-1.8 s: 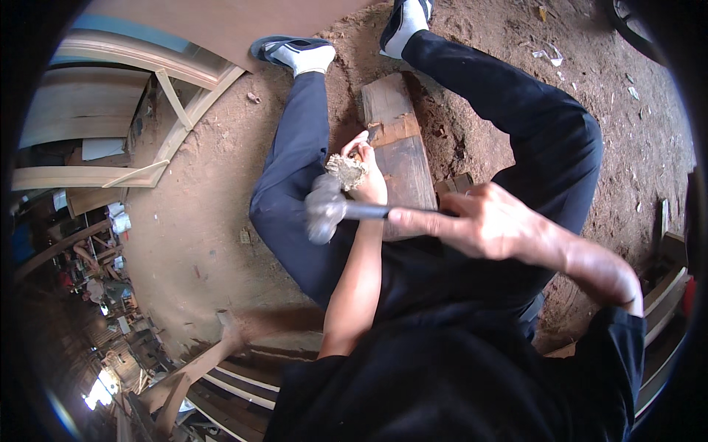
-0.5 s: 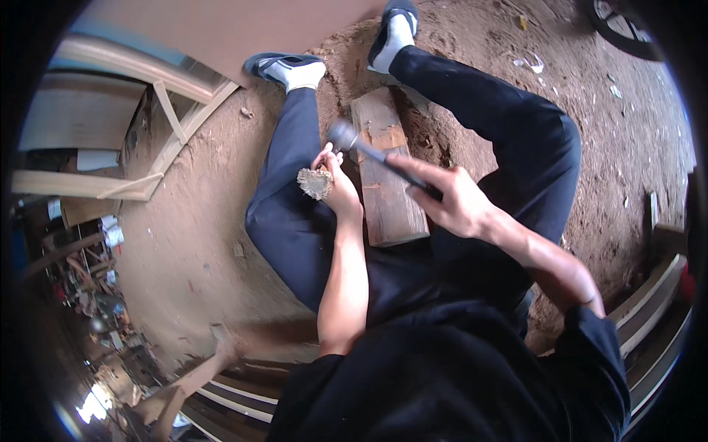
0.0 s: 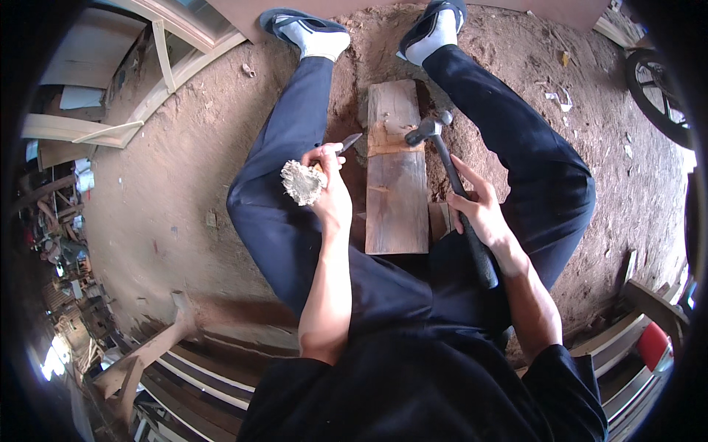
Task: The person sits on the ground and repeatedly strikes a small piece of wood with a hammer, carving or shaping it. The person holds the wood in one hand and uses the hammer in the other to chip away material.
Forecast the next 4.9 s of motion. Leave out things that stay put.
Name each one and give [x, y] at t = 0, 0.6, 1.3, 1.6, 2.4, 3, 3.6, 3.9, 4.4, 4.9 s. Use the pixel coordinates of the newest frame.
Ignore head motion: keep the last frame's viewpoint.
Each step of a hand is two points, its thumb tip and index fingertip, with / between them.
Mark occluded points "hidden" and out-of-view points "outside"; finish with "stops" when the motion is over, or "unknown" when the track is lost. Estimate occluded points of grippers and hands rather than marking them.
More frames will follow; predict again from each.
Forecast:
ball-peen hammer with black grip: [455, 182] [453, 174] [449, 173] [449, 177] [446, 166] [447, 173] [459, 184] [467, 214] [500, 246] [493, 224]
chisel with frayed wooden handle: [310, 176] [362, 196] [384, 190] [389, 201] [430, 203] [388, 171] [388, 165] [407, 168] [435, 177] [427, 179]
left hand: [325, 149]/[329, 147] [380, 169]/[372, 161] [405, 169]/[390, 154] [414, 181]/[401, 169] [452, 182]/[438, 184] [412, 150]/[406, 159] [415, 145]/[411, 144] [435, 157]/[426, 156] [451, 162]/[441, 168] [449, 160]/[432, 164]
right hand: [453, 200]/[453, 160] [450, 193]/[453, 156] [443, 198]/[450, 156] [440, 198]/[450, 158] [443, 191]/[450, 154] [433, 195]/[446, 155] [459, 247]/[472, 184] [476, 272]/[481, 219] [495, 278]/[499, 239] [478, 278]/[483, 258]

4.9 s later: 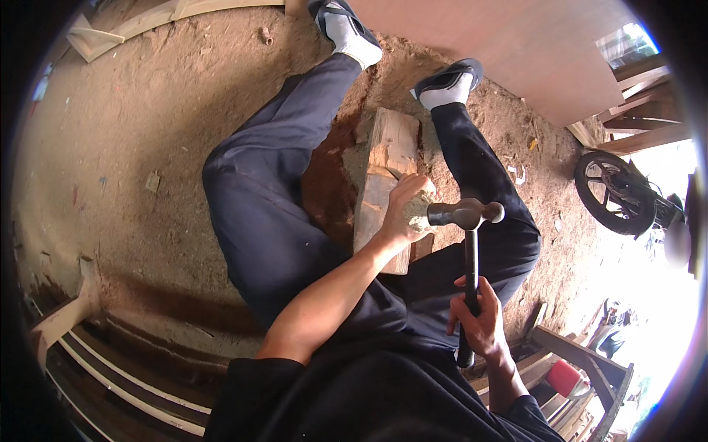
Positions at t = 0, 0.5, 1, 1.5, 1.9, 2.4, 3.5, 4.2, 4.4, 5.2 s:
ball-peen hammer with black grip: [471, 260] [485, 258] [475, 276] [515, 274] [502, 271] [498, 252] [529, 231] [564, 227] [580, 229] [564, 233]
chisel with frayed wooden handle: [417, 210] [424, 209] [423, 206] [434, 200] [434, 199] [437, 162] [445, 168] [443, 164] [446, 163] [442, 170]
left hand: [440, 200]/[429, 199] [441, 199]/[429, 197] [442, 195]/[431, 196] [449, 200]/[437, 183] [454, 209]/[438, 175] [440, 179]/[433, 149] [453, 168]/[449, 165] [451, 168]/[448, 161] [453, 170]/[450, 162] [448, 171]/[444, 163]
right hand: [453, 301]/[456, 286] [473, 296]/[481, 265] [464, 305]/[472, 273] [489, 292]/[506, 263] [484, 298]/[499, 270] [481, 285]/[505, 254] [508, 275]/[542, 234] [535, 269]/[550, 248] [551, 269]/[577, 238] [516, 268]/[536, 233]

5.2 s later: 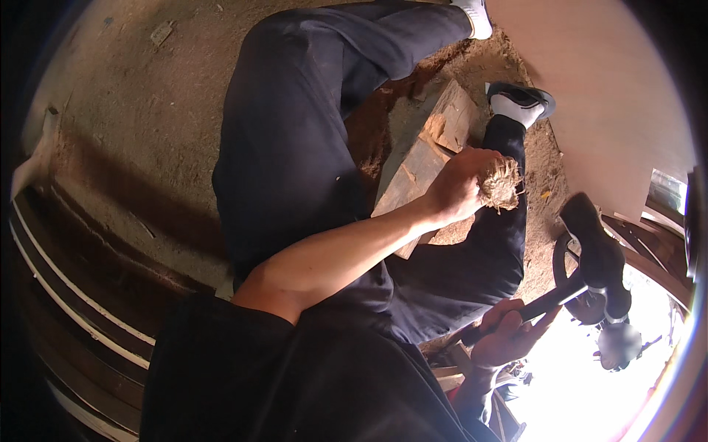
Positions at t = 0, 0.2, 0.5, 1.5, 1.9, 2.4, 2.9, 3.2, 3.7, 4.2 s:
ball-peen hammer with black grip: [555, 296] [525, 276] [503, 278] [508, 305] [495, 292] [499, 310] [450, 280] [452, 270] [421, 309] [403, 269]
chisel with frayed wooden handle: [497, 182] [488, 189] [481, 193] [479, 188] [476, 190] [470, 192] [445, 196] [440, 187] [418, 193] [414, 186]
left hand: [501, 186]/[503, 178] [488, 189]/[497, 170] [488, 199]/[487, 181] [482, 198]/[484, 180] [481, 194]/[483, 174] [485, 190]/[479, 183] [471, 193]/[458, 190] [468, 182]/[458, 183] [443, 186]/[442, 187] [434, 178]/[442, 181]
right hand: [500, 301]/[532, 282] [490, 305]/[523, 285] [480, 309]/[507, 286] [468, 310]/[486, 291] [469, 304]/[483, 288] [464, 302]/[476, 286] [444, 305]/[458, 287] [448, 295]/[462, 282] [422, 313]/[440, 313] [408, 298]/[435, 276]

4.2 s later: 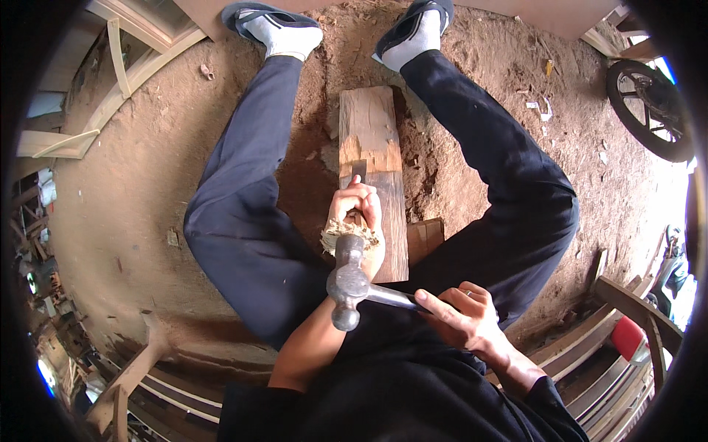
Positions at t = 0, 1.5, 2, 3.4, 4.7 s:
ball-peen hammer with black grip: [393, 297] [484, 156] [457, 152] [489, 180] [444, 354]
chisel with frayed wooden handle: [352, 227] [319, 223] [356, 246] [378, 229] [365, 212]
left hand: [372, 200]/[369, 202] [354, 191]/[348, 190] [381, 208]/[372, 206] [400, 190]/[394, 193] [388, 182]/[388, 184]
right hand: [433, 313]/[417, 292] [459, 159]/[464, 153] [439, 145]/[447, 145] [465, 188]/[472, 184] [484, 350]/[476, 354]

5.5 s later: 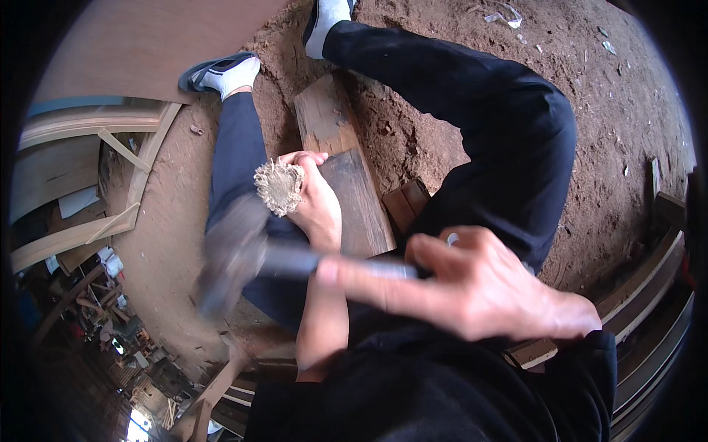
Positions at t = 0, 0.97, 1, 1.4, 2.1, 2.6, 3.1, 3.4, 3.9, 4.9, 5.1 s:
ball-peen hammer with black grip: [310, 263] [326, 257] [316, 266] [295, 327] [316, 265] [331, 301] [299, 313] [272, 334] [304, 259] [307, 276] [323, 249]
chisel with frayed wooden handle: [282, 186] [296, 201] [294, 204] [300, 204] [315, 215] [334, 226] [291, 175] [281, 171] [294, 185] [304, 198] [308, 193]
left hand: [303, 154]/[309, 156] [315, 173]/[324, 176] [314, 175]/[324, 178] [314, 168]/[322, 169] [329, 175]/[334, 175] [340, 190]/[340, 187] [316, 148]/[314, 148] [307, 143]/[308, 143] [314, 157]/[320, 158] [319, 160]/[328, 163] [326, 164]/[325, 164]
right hand: [417, 282]/[337, 261] [411, 309]/[338, 288] [407, 313]/[334, 295] [406, 322]/[323, 314] [409, 294]/[337, 269] [410, 328]/[339, 314] [381, 337]/[313, 321] [363, 343]/[290, 347] [399, 293]/[324, 264] [402, 308]/[326, 281] [405, 300]/[332, 266]

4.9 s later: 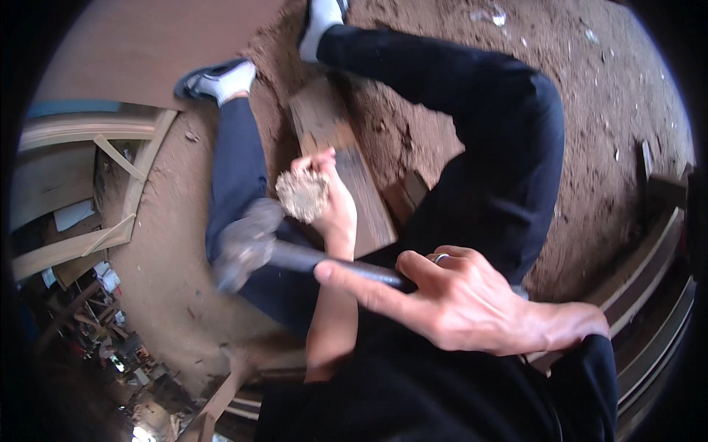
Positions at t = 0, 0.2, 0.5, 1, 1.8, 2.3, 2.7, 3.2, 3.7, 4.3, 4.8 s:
ball-peen hammer with black grip: [313, 261] [329, 234] [322, 231] [322, 220] [350, 239] [335, 306] [342, 237] [332, 247] [327, 280] [336, 242] [329, 287]
chisel with frayed wooden handle: [304, 192] [308, 188] [308, 186] [317, 186] [312, 193] [310, 196] [309, 195] [307, 201] [313, 198] [307, 187] [313, 189]
left hand: [318, 154]/[327, 156] [325, 158]/[324, 158] [325, 152]/[323, 152] [334, 154]/[331, 154] [324, 162]/[333, 166] [323, 154]/[324, 155] [321, 158]/[325, 159] [320, 164]/[328, 166] [324, 157]/[323, 156] [320, 154]/[326, 155] [322, 150]/[330, 154]
right hand: [412, 291]/[335, 261] [414, 284]/[340, 248] [413, 276]/[340, 244] [408, 268]/[332, 232] [423, 286]/[362, 261] [415, 292]/[351, 277] [417, 274]/[356, 246] [418, 278]/[354, 257] [414, 273]/[348, 250] [422, 271]/[357, 251] [415, 286]/[348, 268]

